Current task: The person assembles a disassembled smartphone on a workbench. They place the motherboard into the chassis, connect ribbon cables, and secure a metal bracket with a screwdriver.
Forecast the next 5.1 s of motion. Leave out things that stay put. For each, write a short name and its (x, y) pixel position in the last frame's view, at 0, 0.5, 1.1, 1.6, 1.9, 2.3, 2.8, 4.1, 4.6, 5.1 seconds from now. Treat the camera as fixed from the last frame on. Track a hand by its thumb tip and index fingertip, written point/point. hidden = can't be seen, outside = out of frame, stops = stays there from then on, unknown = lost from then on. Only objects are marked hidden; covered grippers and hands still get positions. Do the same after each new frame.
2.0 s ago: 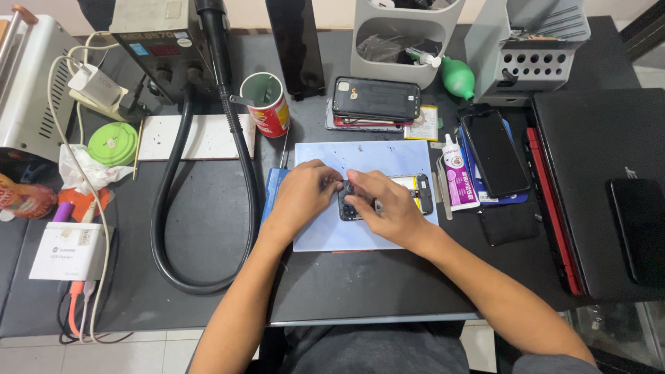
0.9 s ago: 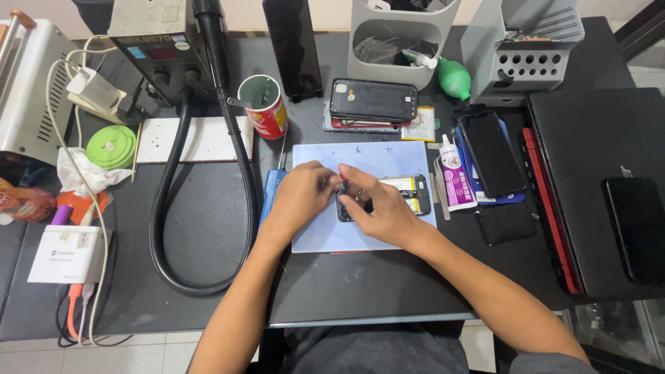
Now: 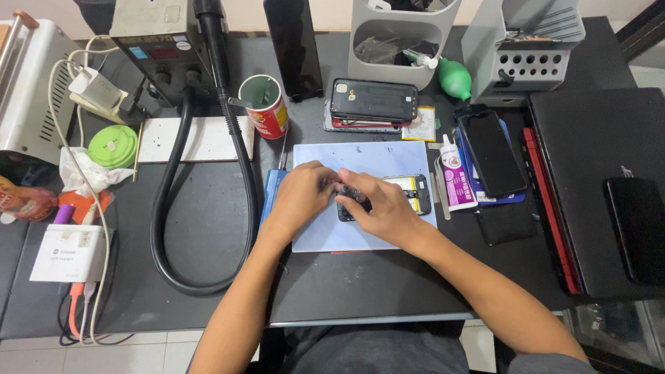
precision screwdriver with red cap: (345, 185) (344, 184) (405, 138) (417, 130) (415, 133) (395, 147) (393, 149) (379, 170) (383, 162) (363, 170)
left hand: (336, 185)/(334, 181) (338, 185)/(336, 179) (338, 186)/(337, 183) (338, 186)/(338, 182) (342, 184)/(341, 175) (358, 183)/(355, 171) (356, 182)/(353, 176) (352, 183)/(350, 180) (340, 183)/(342, 169) (334, 182)/(336, 180)
right hand: (338, 203)/(344, 170) (339, 201)/(341, 167) (392, 138)/(427, 104) (403, 125)/(439, 89) (404, 128)/(440, 92) (387, 144)/(418, 110) (386, 150)/(417, 114) (363, 174)/(390, 150) (369, 169)/(398, 133) (350, 178)/(372, 145)

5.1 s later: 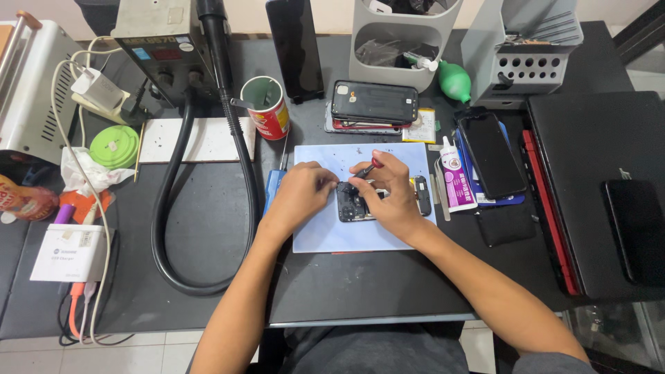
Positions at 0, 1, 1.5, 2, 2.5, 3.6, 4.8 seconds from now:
precision screwdriver with red cap: (364, 171) (351, 179) (353, 175) (353, 175) (352, 175) (424, 127) (393, 146)
left hand: (334, 183)/(337, 181) (338, 187)/(337, 182) (339, 188)/(336, 184) (338, 187)/(335, 183) (338, 187)/(335, 183) (337, 188)/(334, 184) (352, 179)/(349, 168)
right hand: (350, 179)/(372, 146) (346, 193)/(350, 158) (344, 184)/(354, 143) (345, 186)/(354, 147) (346, 186)/(353, 153) (414, 126)/(452, 90) (386, 149)/(416, 112)

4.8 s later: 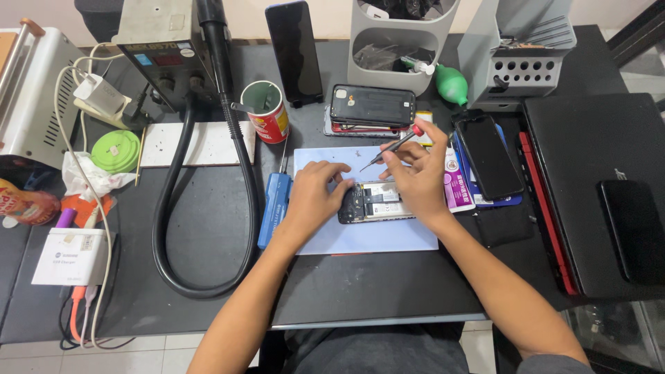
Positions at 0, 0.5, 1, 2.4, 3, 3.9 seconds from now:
precision screwdriver with red cap: (392, 149) (386, 154) (380, 156) (369, 166) stops
right hand: (384, 152)/(414, 115) (377, 158)/(407, 120) (374, 164)/(400, 123) (365, 174)/(374, 134) (362, 176)/(374, 137) (364, 179)/(375, 137)

